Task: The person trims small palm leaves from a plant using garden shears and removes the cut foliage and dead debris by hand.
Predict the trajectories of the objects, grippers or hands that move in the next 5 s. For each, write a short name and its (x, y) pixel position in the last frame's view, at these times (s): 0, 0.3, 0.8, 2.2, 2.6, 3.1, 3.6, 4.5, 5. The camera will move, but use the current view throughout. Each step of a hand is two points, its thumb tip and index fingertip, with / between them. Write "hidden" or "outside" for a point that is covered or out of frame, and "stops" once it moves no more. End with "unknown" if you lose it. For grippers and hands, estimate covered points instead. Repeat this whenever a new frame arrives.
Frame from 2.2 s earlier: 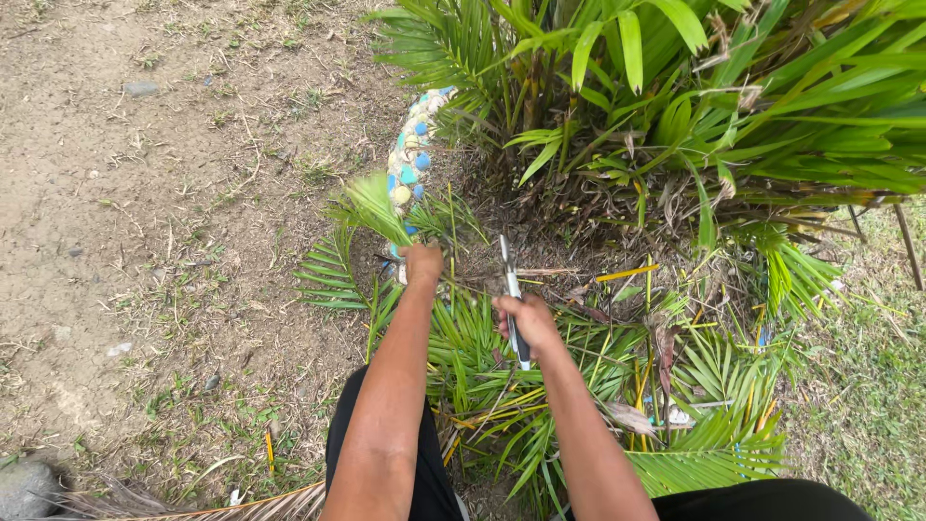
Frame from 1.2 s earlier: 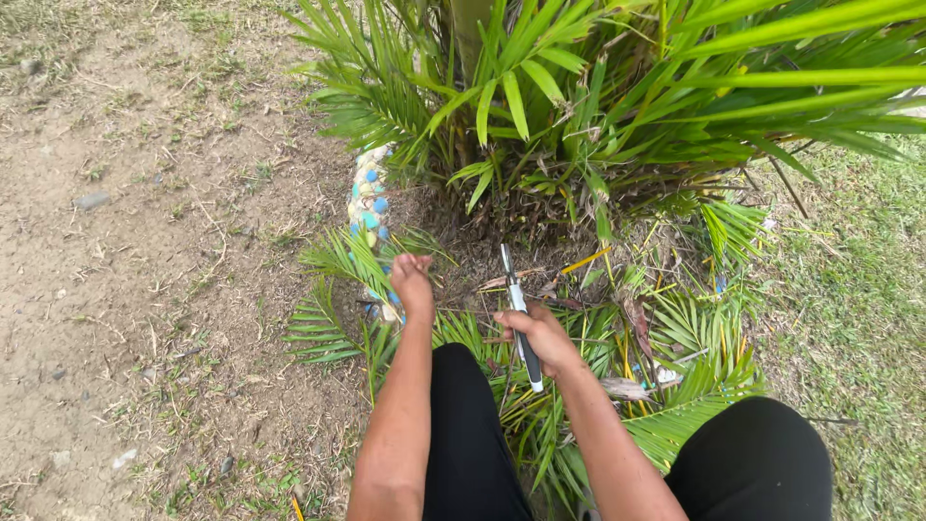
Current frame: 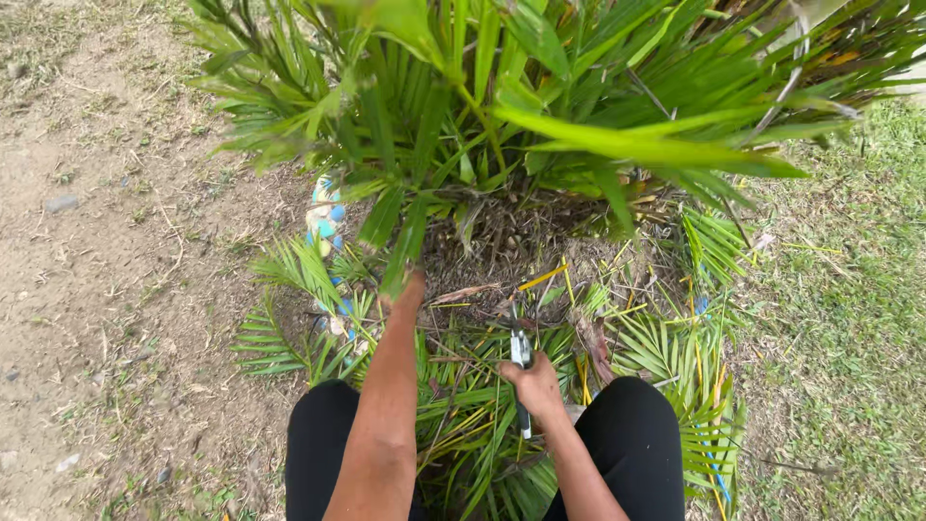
garden shears: (521, 355) (553, 265) (544, 255) (437, 293) (462, 331) (493, 327) (483, 342) (485, 336) (471, 329)
left hand: (411, 265)/(406, 262) (413, 253)/(407, 253) (418, 292)/(406, 294) (386, 288)/(378, 289) (459, 304)/(462, 316) (488, 311)/(471, 339) (405, 199)/(377, 170) (409, 214)/(414, 213) (380, 242)/(391, 244)
right hand: (500, 363)/(520, 360) (537, 268)/(575, 258) (523, 262)/(560, 251) (426, 302)/(433, 311) (444, 347)/(465, 313) (481, 350)/(485, 343) (474, 372)/(467, 357) (478, 367)/(474, 348) (468, 360)/(465, 340)

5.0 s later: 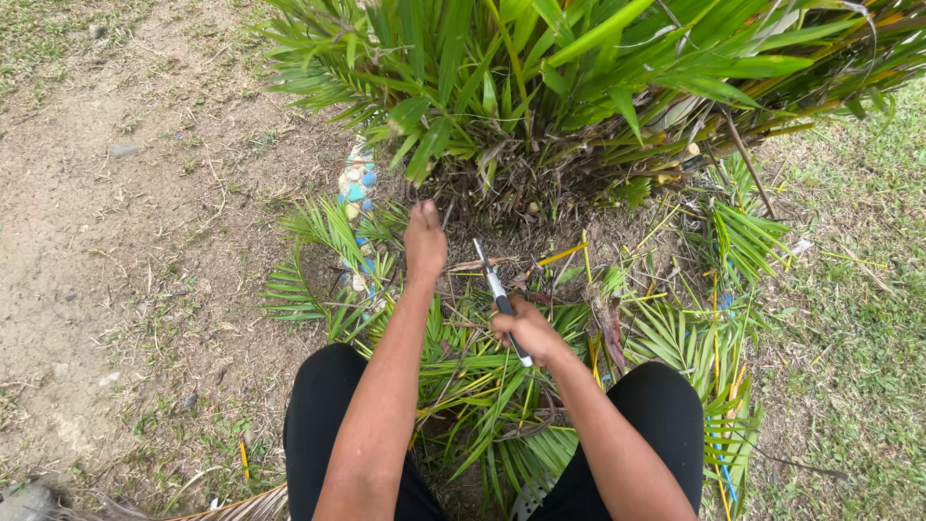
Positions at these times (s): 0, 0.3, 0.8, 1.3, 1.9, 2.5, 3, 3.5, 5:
garden shears: (499, 298) (486, 253) (481, 245) (541, 319) (536, 315) (547, 305) (558, 306) (565, 302) (560, 259)
large green palm frond: hidden hidden hidden hidden hidden (385, 126) (373, 188) (369, 112) (389, 271)
left hand: (421, 209)/(431, 212) (452, 213)/(447, 224) (457, 218)/(458, 227) (484, 224)/(483, 200) (539, 219)/(534, 192) (517, 169)/(518, 173) (489, 197)/(494, 204) (565, 244)/(554, 214) (486, 233)/(500, 262)
right hand: (493, 326)/(492, 310) (479, 273)/(483, 270) (475, 263)/(478, 264) (529, 345)/(541, 340) (523, 333)/(536, 319) (538, 328)/(537, 303) (543, 332)/(545, 300) (549, 324)/(552, 300) (549, 265)/(540, 260)

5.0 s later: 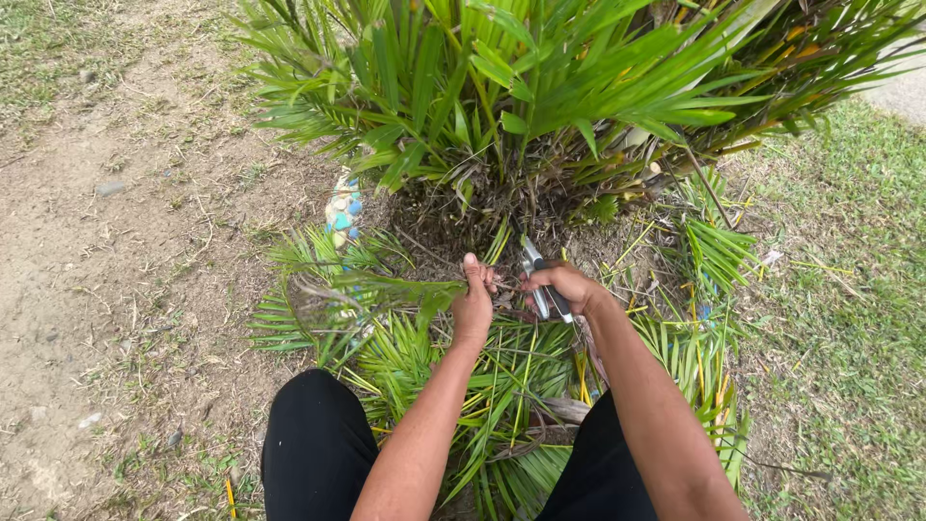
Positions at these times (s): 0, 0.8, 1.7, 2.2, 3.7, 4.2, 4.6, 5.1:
garden shears: (540, 275) (532, 300) (532, 274) (522, 269) (513, 315) (521, 290) (514, 284) (546, 300)
large green palm frond: (369, 294) (299, 276) stops
small dark green palm frond: hidden hidden hidden hidden (311, 181) (297, 210) stops
thin green stem piece: hidden hidden hidden hidden hidden (475, 238) (466, 245) (462, 252)
left hand: (466, 252)/(480, 280) (522, 267)/(501, 234) (514, 269)/(520, 257) (513, 271)/(517, 260) (481, 224)/(459, 213) (477, 236)/(485, 230) (466, 246)/(475, 241) (452, 250)/(464, 251)
right hand: (529, 281)/(521, 276) (530, 318)/(511, 314) (533, 287)/(520, 279) (515, 269)/(512, 276) (510, 335)/(498, 326) (518, 301)/(502, 296) (503, 287)/(498, 291) (528, 297)/(533, 305)

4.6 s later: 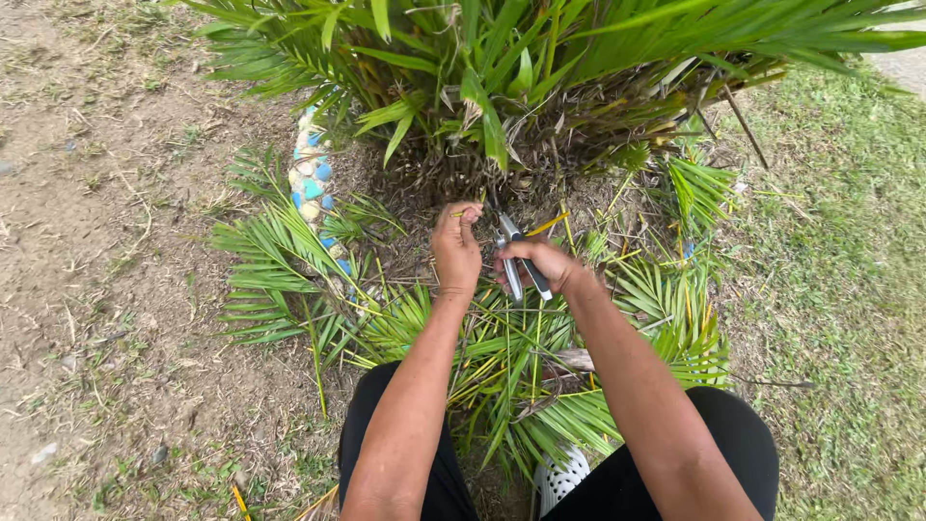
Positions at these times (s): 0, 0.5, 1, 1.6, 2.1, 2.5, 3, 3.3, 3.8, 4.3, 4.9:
garden shears: (514, 246) (551, 259) (523, 244) (555, 257) (590, 272) (528, 247) (541, 269) (497, 237) (557, 267) (560, 263) (517, 232)
broad-leaved palm sprig: hidden hidden hidden hidden hidden hidden hidden hidden (380, 61) (445, 154) (361, 367)
thin green stem piece: (466, 211) (453, 218) (466, 245) hidden hidden hidden hidden hidden hidden hidden hidden
left hand: (466, 212)/(476, 206) (443, 218)/(455, 217) (453, 243)/(465, 241) (496, 204)/(468, 187) (446, 235)/(459, 239) (447, 239)/(460, 243) (441, 239)/(453, 247) (441, 238)/(453, 242) (467, 207)/(439, 186) (499, 153)/(483, 149) (427, 217)/(447, 225)
right hand: (504, 251)/(496, 255) (533, 258)/(538, 265) (517, 252)/(515, 260) (581, 291)/(572, 243) (596, 305)/(601, 255) (516, 250)/(510, 255) (545, 295)/(539, 291) (490, 251)/(494, 259) (567, 291)/(559, 260) (561, 291)/(552, 277) (507, 232)/(497, 242)

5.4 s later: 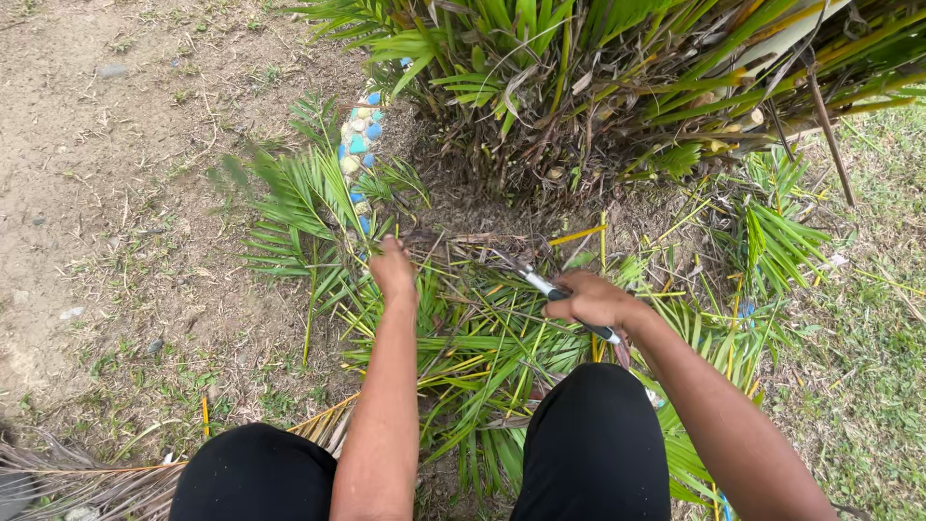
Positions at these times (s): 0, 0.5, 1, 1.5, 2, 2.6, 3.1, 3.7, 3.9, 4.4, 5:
garden shears: (550, 291) (530, 233) (515, 213) (517, 212) (519, 217) (520, 224) (523, 221) (512, 203) (499, 208) (614, 264) (611, 223)
left hand: (387, 228)/(387, 248) (493, 138)/(490, 133) (438, 205)/(440, 210) (479, 177)/(473, 184) (462, 181)/(456, 177) (482, 163)/(476, 177) (479, 162)/(480, 171) (473, 171)/(467, 183) (460, 183)/(458, 194) (551, 205)/(554, 192) (583, 217)/(584, 204)
right hand: (547, 308)/(556, 307) (523, 234)/(513, 246) (504, 226)/(513, 233) (501, 216)/(506, 224) (503, 227)/(517, 227) (502, 228)/(512, 240) (506, 231)/(527, 237) (497, 208)/(522, 225) (490, 220)/(508, 235) (594, 276)/(603, 273) (596, 217)/(595, 229)

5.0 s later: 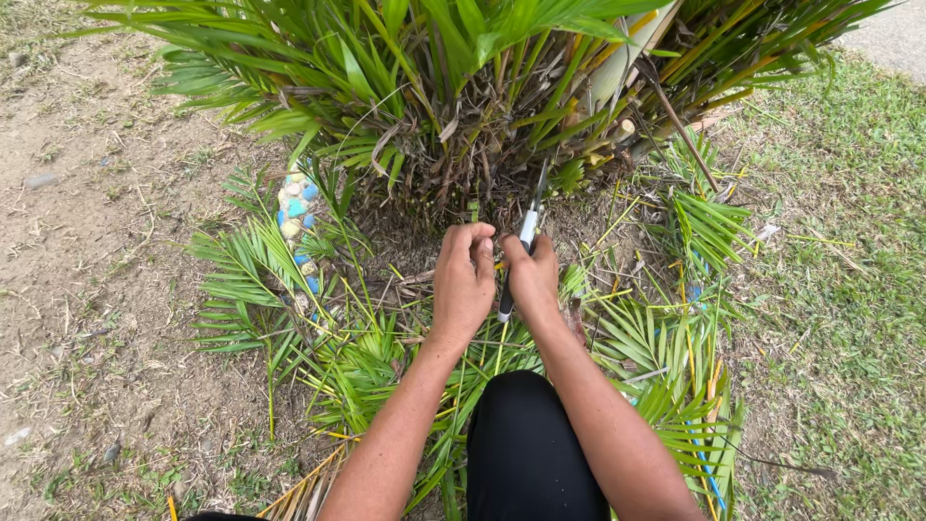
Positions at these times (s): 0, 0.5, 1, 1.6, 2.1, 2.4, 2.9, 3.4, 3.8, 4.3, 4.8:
garden shears: (527, 237) (527, 204) (575, 313) (582, 343) (534, 265) (530, 242) (599, 325) (692, 226) (656, 123) (645, 134) (648, 128)
dry brown husk piece: hidden hidden hidden (467, 221) (472, 226) (471, 220) (459, 264) (448, 268) stops
long dry brown stalk: (684, 135) (684, 135) (684, 135) (684, 135) (684, 135) (684, 135) (684, 135) (629, 111) (627, 110) (626, 110) (636, 107)
left hand: (488, 241)/(486, 228) (488, 220)/(489, 209) (561, 174)/(570, 132) (480, 257)/(488, 244) (499, 224)/(503, 236) (498, 227)/(502, 235) (519, 305)/(490, 252) (622, 116)/(637, 130) (612, 120)/(623, 141) (612, 124)/(621, 142) (617, 127)/(622, 145)
right hand: (509, 236)/(516, 246) (512, 209)/(535, 214) (562, 326)/(572, 329) (564, 356)/(580, 350) (529, 272)/(520, 270) (525, 234)/(513, 243) (583, 330)/(576, 326) (689, 240)/(658, 234) (659, 130)/(633, 143) (633, 144)/(632, 154) (631, 148)/(629, 158)

